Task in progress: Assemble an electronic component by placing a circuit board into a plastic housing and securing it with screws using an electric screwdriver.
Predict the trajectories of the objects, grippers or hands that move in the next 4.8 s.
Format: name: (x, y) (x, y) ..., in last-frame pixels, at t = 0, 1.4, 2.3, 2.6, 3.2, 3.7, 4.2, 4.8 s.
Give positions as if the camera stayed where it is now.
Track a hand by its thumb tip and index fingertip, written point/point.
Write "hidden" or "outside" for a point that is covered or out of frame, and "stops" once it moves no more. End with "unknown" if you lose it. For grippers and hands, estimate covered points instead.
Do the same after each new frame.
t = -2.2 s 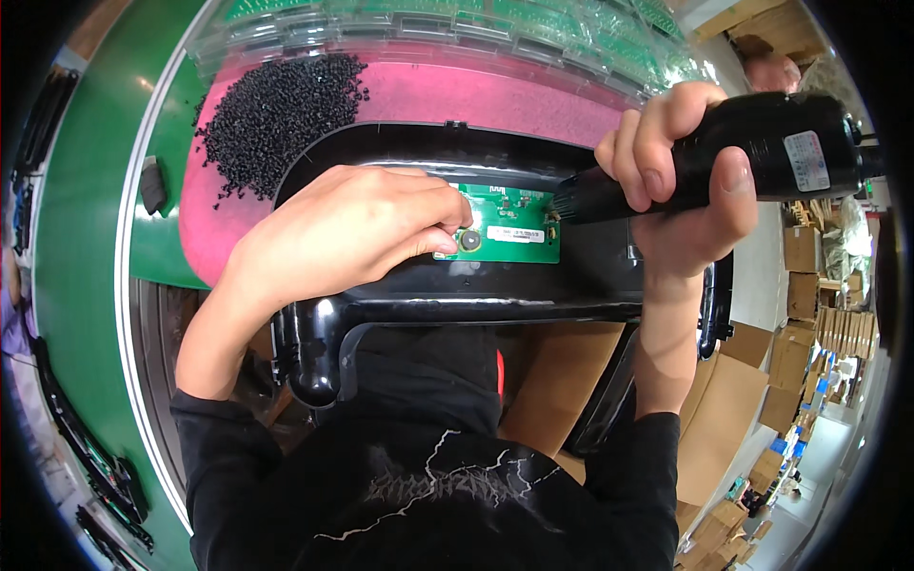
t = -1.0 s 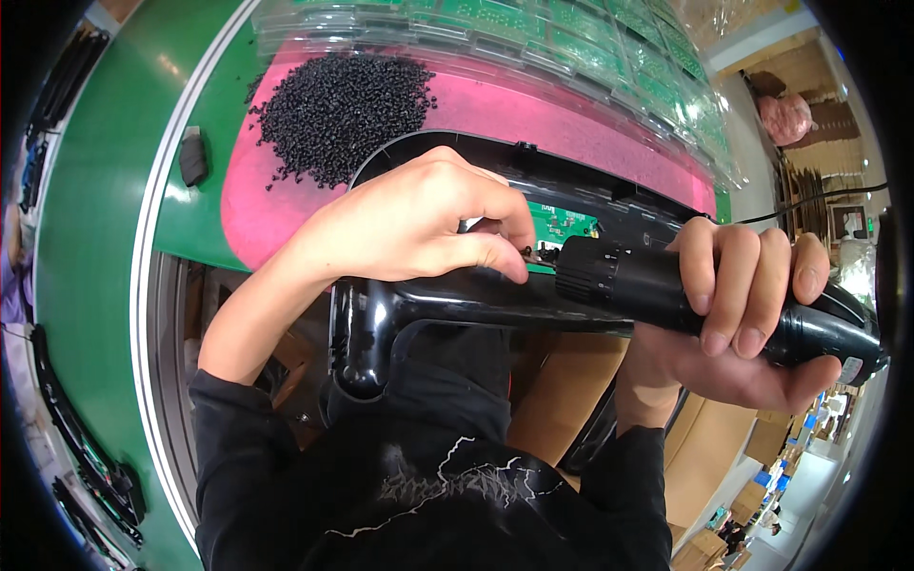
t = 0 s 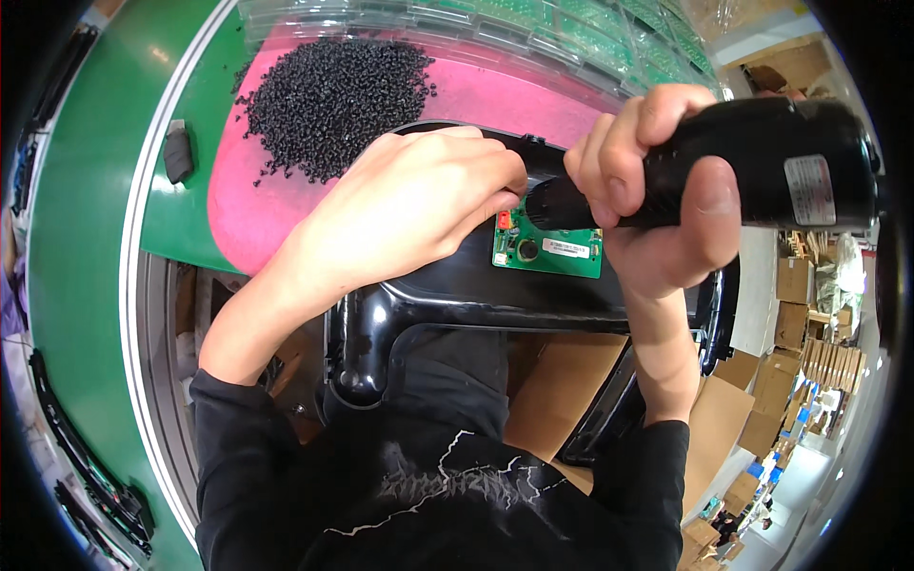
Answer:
black electric screwdriver: (700, 171) (703, 258) (718, 302) (736, 307) (749, 266) (751, 263) (708, 148) (677, 140)
green circuit board: (547, 240) (547, 240) (547, 240) (547, 240) (547, 240) (547, 240) (547, 240) (508, 243)
left hand: (507, 203)/(502, 186) (511, 195)/(513, 181) (504, 244)/(510, 221) (522, 255)/(534, 226) (502, 249)/(509, 229) (504, 247)/(506, 228) (484, 192)/(480, 196) (353, 376)/(389, 324)
right hand: (723, 168)/(635, 117) (803, 302)/(698, 198) (807, 449)/(784, 277) (838, 438)/(836, 300) (810, 292)/(746, 223) (806, 304)/(729, 217) (775, 163)/(742, 141) (660, 298)/(665, 300)

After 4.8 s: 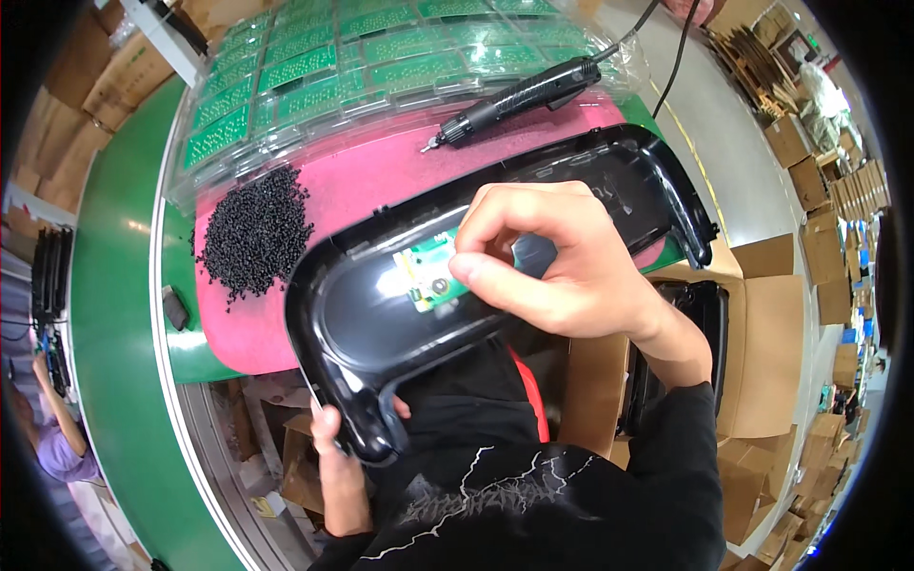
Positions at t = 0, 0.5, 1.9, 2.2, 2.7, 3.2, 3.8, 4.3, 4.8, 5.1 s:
glossy black plastic housing: (464, 303) (73, 309) hidden hidden hidden (126, 461) stops
green circuit board: (440, 268) (79, 321) hidden hidden hidden (133, 467) stops
glossy black plastic housing: hidden hidden (593, 346) (600, 357) (773, 339) (479, 288) (462, 295) stops
green circuit board: hidden hidden hidden hidden hidden (382, 73) (308, 80) (262, 275) (474, 401) (481, 372)
left hand: (326, 414)/(358, 372) (166, 501)/(162, 450) (153, 350)/(131, 316) (183, 394)/(172, 311) (263, 306)/(273, 295) (243, 319)/(271, 262) (296, 304)/(279, 297) (304, 358)/(299, 279) (412, 437)/(446, 386) (414, 418)/(418, 321)
right hand: (458, 266)/(472, 263) (625, 483)/(634, 443) (586, 385)/(608, 395) (618, 388)/(618, 394) (754, 364)/(751, 352) (501, 413)/(496, 397) (281, 107)/(297, 77) (351, 391)/(270, 269) (538, 357)/(520, 348) (560, 334)/(557, 317)

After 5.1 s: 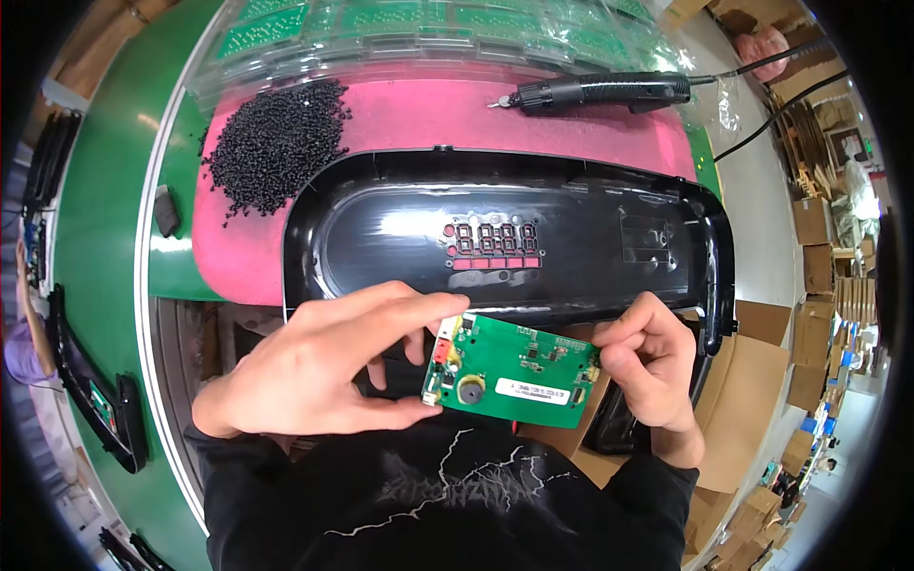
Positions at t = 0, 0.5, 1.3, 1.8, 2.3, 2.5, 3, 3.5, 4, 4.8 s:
black electric screwdriver: (600, 93) (600, 93) (600, 93) (600, 93) (575, 43) (648, 13) (602, 145) (571, 144) (564, 145) (514, 128)
green circuit board: (511, 371) (493, 243) (481, 246) (489, 233) (486, 213) stops
handful of small black screws: hidden hidden hidden hidden hidden (257, 133) (301, 141) (384, 161) (384, 155) hidden
left hand: (429, 407)/(469, 304) (426, 275)/(437, 201) (400, 253)/(420, 180) (413, 230)/(397, 160) (259, 146)/(262, 127) (257, 138)/(259, 125) (341, 157)/(352, 131) (382, 162)/(382, 136) (382, 160)/(394, 130) (375, 162)/(391, 158)
right hand: (600, 352)/(602, 333) (561, 275)/(567, 212) (540, 253)/(545, 196) (566, 98)/(584, 53) (551, 17)/(553, 20) outside (836, 159)/(711, 14) (755, 159)/(639, 5) (730, 102)/(634, 19) (623, 96)/(487, 0)

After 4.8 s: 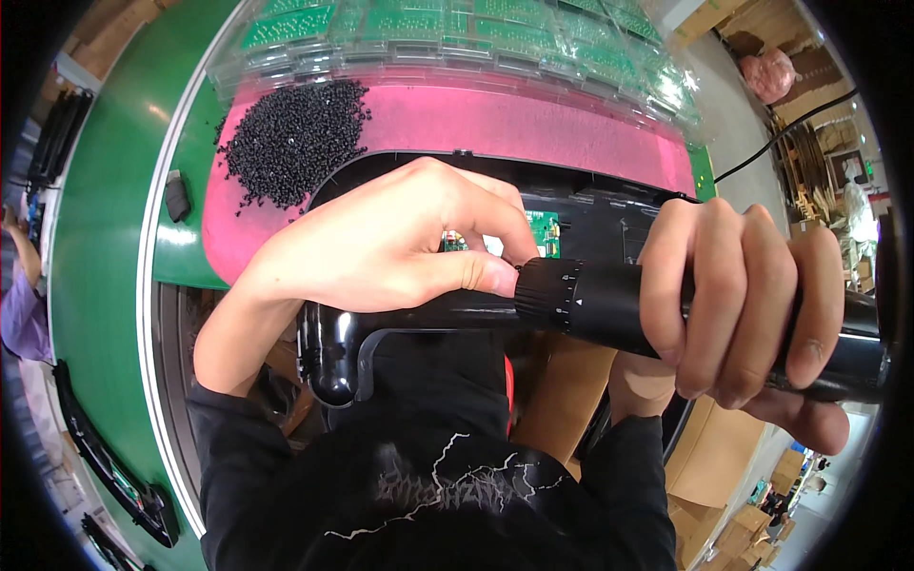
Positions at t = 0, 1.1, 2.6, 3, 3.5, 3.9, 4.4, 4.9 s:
black electric screwdriver: (693, 317) (700, 192) (653, 262) (630, 181) (579, 128) (598, 128) (679, 252) (710, 283)
left hand: (512, 287)/(512, 264) (444, 230)/(440, 212) (449, 240)/(454, 220) (432, 218)/(430, 203) (423, 186)/(414, 183) (440, 224)/(419, 204) (462, 282)/(444, 236) (468, 265)/(438, 235)
right hand: (795, 480)/(801, 383) (796, 218)/(671, 133) (810, 496)/(802, 283) (781, 200)/(592, 101) (608, 86)/(499, 97) (603, 119)/(489, 95) (862, 384)/(820, 233) (825, 424)/(768, 246)

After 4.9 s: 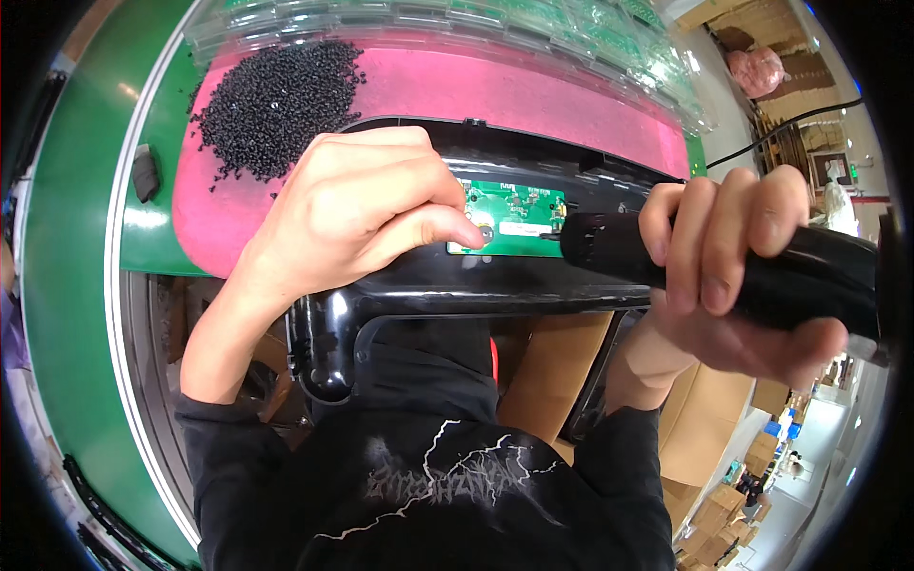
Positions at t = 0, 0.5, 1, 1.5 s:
black electric screwdriver: (714, 264) (714, 241) (730, 258) (708, 239)
left hand: (469, 244)/(437, 212) (464, 241)/(448, 213) (468, 239)/(460, 218) (463, 244)/(456, 222)
right hand: (830, 396)/(776, 228) (796, 298)/(727, 211) (814, 325)/(762, 225) (795, 310)/(735, 210)

